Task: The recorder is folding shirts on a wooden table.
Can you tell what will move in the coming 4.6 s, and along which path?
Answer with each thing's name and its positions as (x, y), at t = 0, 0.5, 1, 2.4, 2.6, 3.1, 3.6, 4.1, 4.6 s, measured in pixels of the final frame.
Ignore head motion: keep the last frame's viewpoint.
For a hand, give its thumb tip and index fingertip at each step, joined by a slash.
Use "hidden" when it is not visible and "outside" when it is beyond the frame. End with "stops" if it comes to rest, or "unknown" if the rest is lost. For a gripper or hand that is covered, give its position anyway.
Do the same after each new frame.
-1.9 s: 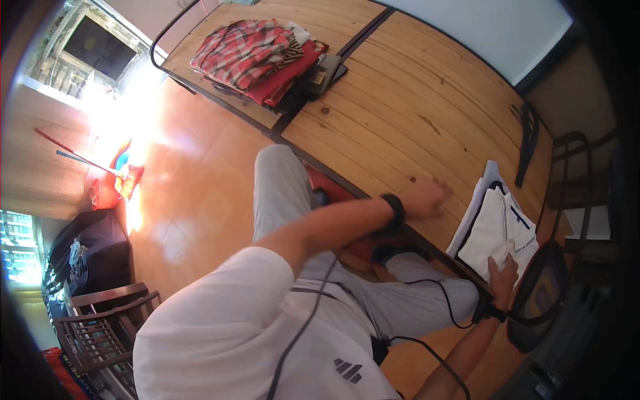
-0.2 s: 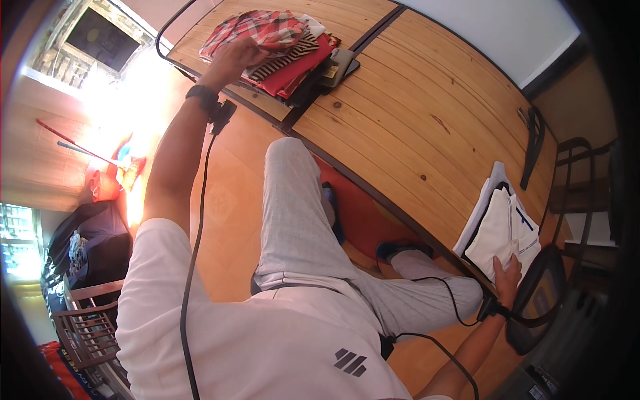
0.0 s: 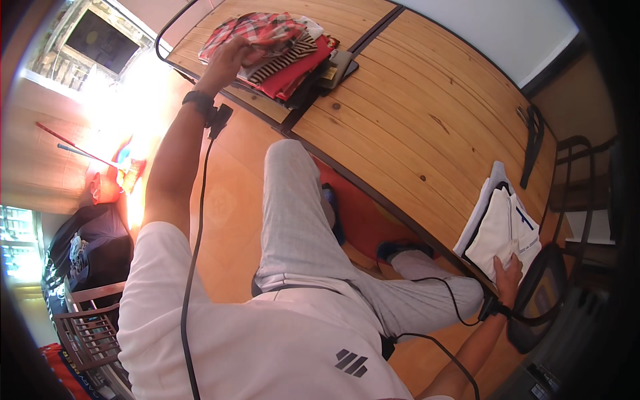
red plaid shirt: (254, 33) (251, 30) (264, 47) (385, 154) (401, 167) stops
left hand: (247, 49)/(248, 45) (243, 43)/(245, 40) (288, 69)/(288, 62) (336, 122)/(331, 115) (361, 136)/(349, 133) (348, 116)/(341, 117) (345, 117)/(340, 120) (338, 118)/(334, 121) (350, 118)/(341, 116)
right hand: (497, 259)/(514, 253) (501, 257)/(519, 249) (366, 104)/(350, 116) (428, 176)/(428, 164) (445, 196)/(448, 192) (451, 193)/(446, 196) (460, 209)/(459, 215) (461, 198)/(465, 197) (453, 195)/(463, 199)

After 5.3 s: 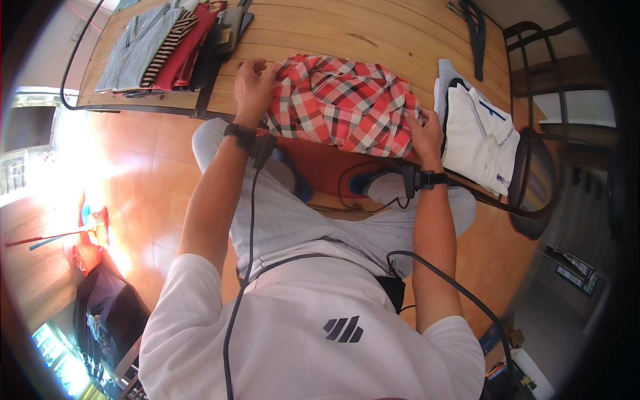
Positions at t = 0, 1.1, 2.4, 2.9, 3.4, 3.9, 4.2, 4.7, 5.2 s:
left hand: (275, 66)/(264, 64) (298, 68)/(284, 57) (355, 118)/(357, 87) (360, 117)/(356, 87) (336, 95)/(327, 69) (287, 76)/(264, 57) (289, 96)/(264, 85) (285, 98)/(277, 97) (285, 99)/(275, 97)
right hand: (407, 115)/(418, 113) (405, 116)/(423, 111) (358, 66)/(357, 63) (362, 64)/(363, 59) (357, 84)/(360, 80) (350, 76)/(354, 72) (417, 97)/(425, 97) (403, 120)/(420, 123) (401, 121)/(418, 125)

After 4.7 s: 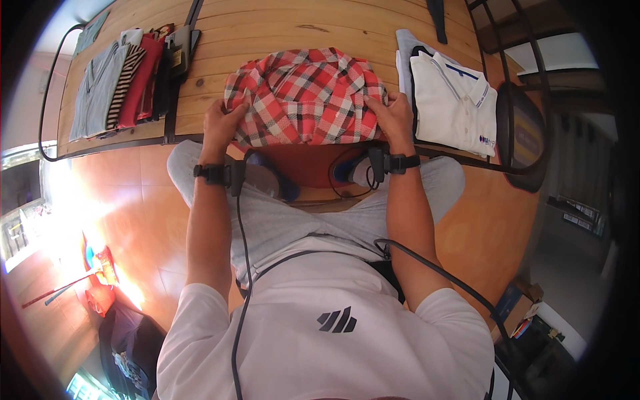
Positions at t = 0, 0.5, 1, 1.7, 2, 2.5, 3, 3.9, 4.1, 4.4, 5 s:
red plaid shirt: (305, 97) (305, 96) (307, 96) (329, 90) (304, 81) (284, 42) (316, 84) (303, 93) stops
left hand: (244, 104)/(237, 104) (245, 105)/(236, 105) (244, 103)/(237, 104) (253, 87)/(257, 87) (268, 108)/(272, 110) (277, 95)/(293, 100) (250, 88)/(253, 76) (248, 86)/(227, 75) (283, 97)/(268, 70) (287, 98)/(267, 70) (307, 95)/(287, 61)
right hand: (368, 99)/(388, 98) (366, 101)/(386, 101) (367, 100)/(392, 94) (290, 100)/(295, 72) (308, 65)/(316, 58) (305, 0)/outside (398, 52)/(396, 39) (368, 79)/(378, 76) (347, 64)/(358, 67) (361, 68)/(369, 68) (322, 74)/(328, 51)

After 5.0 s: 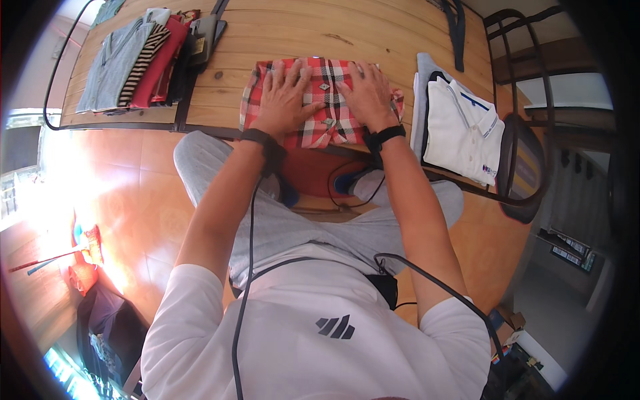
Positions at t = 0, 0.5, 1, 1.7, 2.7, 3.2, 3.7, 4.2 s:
left hand: (322, 103)/(308, 66) (308, 103)/(290, 65) (307, 100)/(291, 64) (272, 103)/(241, 81) (275, 106)/(259, 103) (277, 104)/(276, 94) (274, 104)/(269, 94) (274, 105)/(268, 96)
right hand: (340, 85)/(349, 63) (349, 87)/(364, 63) (364, 102)/(381, 77) (372, 100)/(391, 81) (373, 112)/(389, 100) (373, 112)/(385, 100) (375, 112)/(387, 101) (376, 112)/(386, 105)

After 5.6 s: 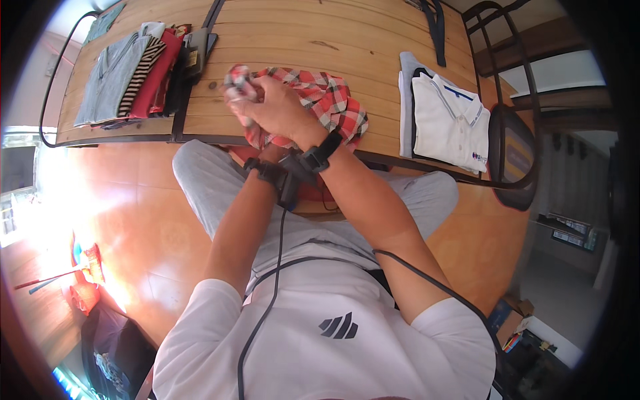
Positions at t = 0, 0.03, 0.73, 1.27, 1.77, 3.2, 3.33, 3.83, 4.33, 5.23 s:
red plaid shirt: (305, 105) (305, 104) (296, 106) (296, 111) (299, 110) (305, 116) (349, 107) (423, 114) (415, 116) (410, 113)
left hand: (300, 124)/(307, 110) (301, 122)/(308, 109) (304, 110)/(326, 101) (290, 152)/(297, 161) (251, 125)/(238, 101) (254, 100)/(259, 93) (291, 91)/(296, 83) (392, 82)/(381, 79) (379, 104)/(376, 105) (374, 115)/(362, 109)
right hand: (245, 106)/(259, 94) (240, 110)/(253, 98) (371, 101)/(353, 99) (359, 110)/(363, 103) (359, 111)/(368, 109) (380, 99)/(387, 90) (419, 102)/(423, 91) (480, 128)/(486, 126) (468, 137)/(476, 138) (433, 108)/(454, 104)

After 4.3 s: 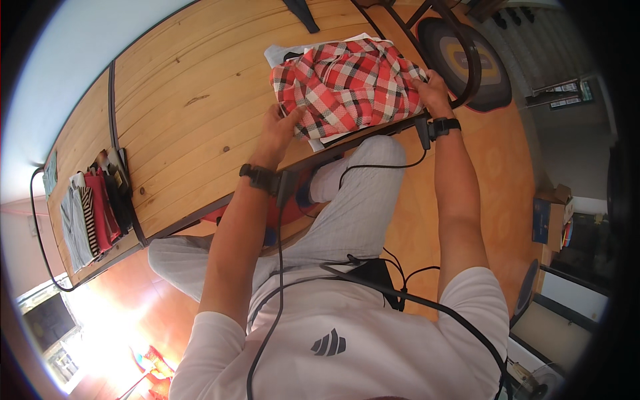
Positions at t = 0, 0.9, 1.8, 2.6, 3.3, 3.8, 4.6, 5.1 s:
red plaid shirt: (348, 88) (341, 89) (344, 91) (377, 76) stops
light gray shirt with striped trim: (76, 227) (76, 227) (76, 227) (76, 227) (73, 233) (72, 230) (70, 141) (208, 124)
left hand: (303, 107)/(302, 107) (305, 119)/(292, 117) (334, 127)/(317, 89) (367, 118)/(353, 83) (84, 187)/(74, 187) (77, 202)/(74, 202) (25, 220)/(26, 191) (89, 136)/(113, 103)
right hand: (411, 79)/(419, 75) (360, 74)/(379, 55) (363, 83)/(384, 61) (403, 68)/(415, 53) (404, 67)/(418, 52) (404, 66)/(416, 51) (409, 70)/(430, 53) (255, 120)/(231, 135)

